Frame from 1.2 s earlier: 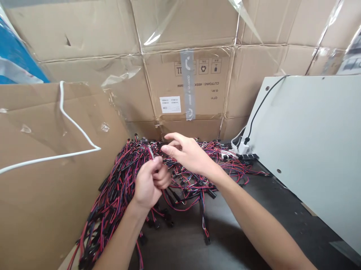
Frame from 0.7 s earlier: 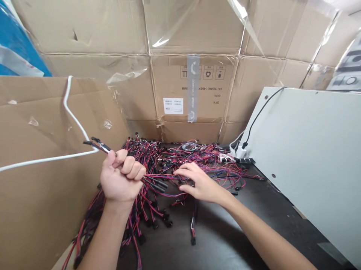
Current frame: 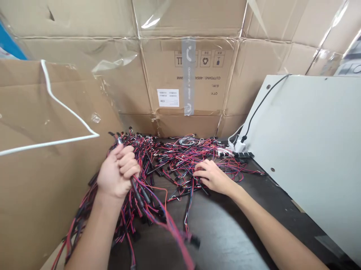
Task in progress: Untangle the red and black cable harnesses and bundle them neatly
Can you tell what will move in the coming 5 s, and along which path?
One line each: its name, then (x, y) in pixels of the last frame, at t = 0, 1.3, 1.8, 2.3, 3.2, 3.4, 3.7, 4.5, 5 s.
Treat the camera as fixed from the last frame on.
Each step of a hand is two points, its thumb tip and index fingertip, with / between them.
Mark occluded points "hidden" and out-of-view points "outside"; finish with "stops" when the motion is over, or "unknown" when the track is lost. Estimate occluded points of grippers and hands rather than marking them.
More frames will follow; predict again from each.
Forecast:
bundle of red and black cable harnesses: (144, 194) (161, 206) (167, 208) (175, 205) (174, 200) (172, 201) (172, 201) (174, 203) (177, 218)
red and black cable harness: hidden (255, 106) (197, 189) (187, 204) hidden hidden hidden hidden hidden
red and black cable harness: hidden hidden hidden hidden (205, 192) (200, 190) (202, 159) (202, 171) (207, 188)
left hand: (124, 146)/(116, 159) (159, 155)/(152, 168) (168, 158)/(164, 171) (174, 160)/(172, 169) (164, 154)/(161, 171) (162, 153)/(159, 170) (162, 154)/(159, 171) (162, 154)/(158, 169) (177, 162)/(177, 175)
right hand: (200, 177)/(192, 176) (267, 88)/(267, 94) (179, 143)/(184, 143) (174, 163)/(173, 165) (214, 197)/(202, 197) (208, 191)/(205, 194) (206, 143)/(206, 147) (208, 166)/(208, 167) (182, 164)/(188, 164)

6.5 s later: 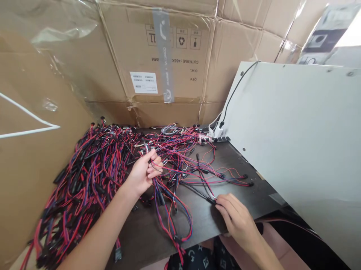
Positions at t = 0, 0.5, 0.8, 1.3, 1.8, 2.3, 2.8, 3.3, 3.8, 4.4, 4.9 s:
bundle of red and black cable harnesses: (161, 197) (158, 207) (156, 207) (155, 209) (154, 209) (154, 203) (157, 204) (163, 182) (162, 182) (163, 188) (163, 185)
red and black cable harness: (192, 180) (193, 183) (191, 181) (189, 183) (189, 185) (195, 184) (208, 165) (194, 175) (195, 176) (178, 209) (178, 203)
left hand: (155, 151)/(152, 159) (163, 154)/(158, 164) (162, 155)/(157, 165) (162, 155)/(156, 165) (162, 154)/(156, 165) (154, 152)/(149, 160) (158, 153)/(154, 162) (133, 146)/(140, 152) (134, 146)/(141, 151) (137, 147)/(144, 151) (142, 149)/(152, 148)
right hand: (218, 205)/(214, 204) (218, 196)/(216, 191) (211, 197)/(216, 199) (213, 194)/(209, 195) (213, 197)/(217, 203) (225, 209)/(235, 214) (248, 175)/(259, 197) (220, 177)/(226, 182) (228, 171)/(227, 168) (222, 212)/(208, 199) (216, 243)/(203, 245)

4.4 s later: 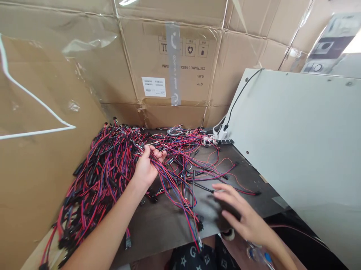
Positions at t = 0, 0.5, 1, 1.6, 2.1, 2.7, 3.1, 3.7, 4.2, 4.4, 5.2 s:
bundle of red and black cable harnesses: (169, 184) (169, 181) (170, 188) (174, 202) (175, 212) (146, 196) (149, 199) (152, 202) (167, 210) (170, 209) (170, 185)
red and black cable harness: (183, 204) (184, 197) (268, 215) (193, 204) hidden hidden hidden hidden hidden hidden hidden
red and black cable harness: hidden hidden hidden hidden (203, 189) (200, 184) (214, 201) (209, 225) (204, 203) (192, 201) (185, 189)
left hand: (147, 145)/(153, 149) (151, 147)/(160, 147) (156, 144)/(160, 152) (173, 153)/(173, 164) (169, 152)/(169, 161) (137, 139)/(134, 150) (149, 146)/(142, 155) (156, 148)/(149, 157) (173, 151)/(169, 166) (178, 156)/(175, 171) (157, 148)/(155, 157)
right hand: (224, 208)/(211, 195) (219, 233)/(207, 234) (298, 177)/(277, 166) (173, 154)/(177, 158) (166, 164)/(163, 160) (210, 185)/(205, 189) (220, 198)/(217, 205) (205, 249)/(193, 229) (198, 183)/(197, 189) (180, 167)/(184, 169) (189, 188)/(186, 190)

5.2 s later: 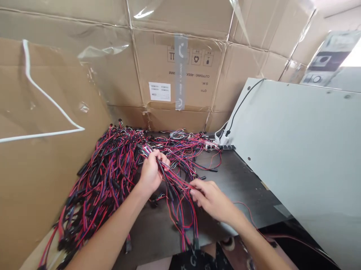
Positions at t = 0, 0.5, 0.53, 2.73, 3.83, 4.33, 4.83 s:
bundle of red and black cable harnesses: (174, 189) (172, 189) (172, 189) (168, 203) (152, 213) (156, 210) (151, 207)
red and black cable harness: hidden hidden hidden hidden (235, 171) (229, 189) (213, 177)
left hand: (162, 151)/(160, 160) (157, 150)/(149, 157) (157, 150)/(150, 157) (171, 154)/(163, 164) (186, 185)/(182, 184) (185, 178)/(180, 178) (181, 182)/(178, 179)
right hand: (192, 192)/(189, 194) (220, 207)/(206, 199) (219, 206)/(206, 200) unknown

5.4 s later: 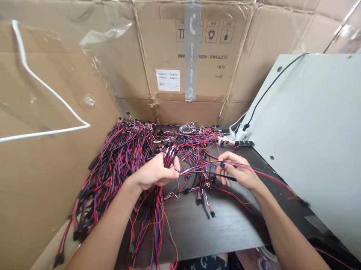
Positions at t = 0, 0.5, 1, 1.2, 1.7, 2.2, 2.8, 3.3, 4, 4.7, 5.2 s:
bundle of red and black cable harnesses: (157, 204) (157, 204) (162, 209) (165, 209) (184, 210) (192, 216) (182, 206) (178, 206) (174, 209) (177, 199) (183, 197)
red and black cable harness: (237, 167) (224, 184) (189, 216) (200, 218) (195, 214) hidden hidden hidden hidden hidden hidden
red and black cable harness: hidden hidden hidden hidden hidden hidden hidden (195, 181) (230, 102) (340, 104) (197, 202)
left hand: (180, 177)/(176, 171) (159, 176)/(159, 175) (173, 179)/(172, 176) (182, 177)/(180, 174) (183, 174)/(189, 173) (181, 167)/(191, 175) (178, 149)/(175, 163) (182, 155)/(172, 160) (180, 156)/(170, 163) (182, 155)/(173, 160) (176, 156)/(175, 167)
right hand: (219, 166)/(219, 167) (241, 155)/(235, 153) (199, 187)/(193, 185) (182, 187)/(184, 196) (182, 157)/(192, 170) (180, 164)/(189, 172) (218, 198)/(206, 201) (196, 174)/(191, 179) (248, 79)/(253, 78) (348, 67)/(309, 71) (166, 145)/(170, 153)

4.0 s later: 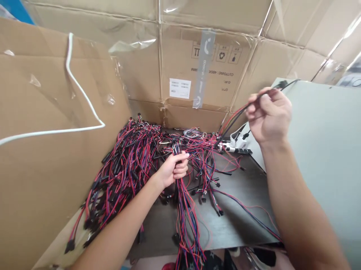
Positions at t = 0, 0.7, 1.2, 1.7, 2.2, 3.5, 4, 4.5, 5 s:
bundle of red and black cable harnesses: (184, 201) (187, 193) (194, 190) (187, 186) (180, 186) (181, 187) (185, 189) (167, 186) (170, 195)
red and black cable harness: (240, 113) (324, 122) (206, 195) hidden hidden hidden hidden hidden hidden
red and black cable harness: hidden hidden hidden (204, 141) (215, 134) (266, 107) (190, 187) hidden hidden
left hand: (191, 155)/(181, 161) (192, 155)/(183, 158) (190, 154)/(185, 164) (183, 146)/(176, 158) (173, 140)/(165, 151) (174, 141)/(166, 152) (179, 145)/(178, 153) (155, 133)/(153, 154) (168, 144)/(166, 159)
right hand: (256, 96)/(260, 96) (330, 96)/(302, 96) (179, 144)/(183, 151) (202, 139)/(201, 138) (222, 125)/(220, 132) (320, 83)/(299, 95) (177, 146)/(175, 150) (207, 170)/(200, 176) (210, 170)/(209, 174)

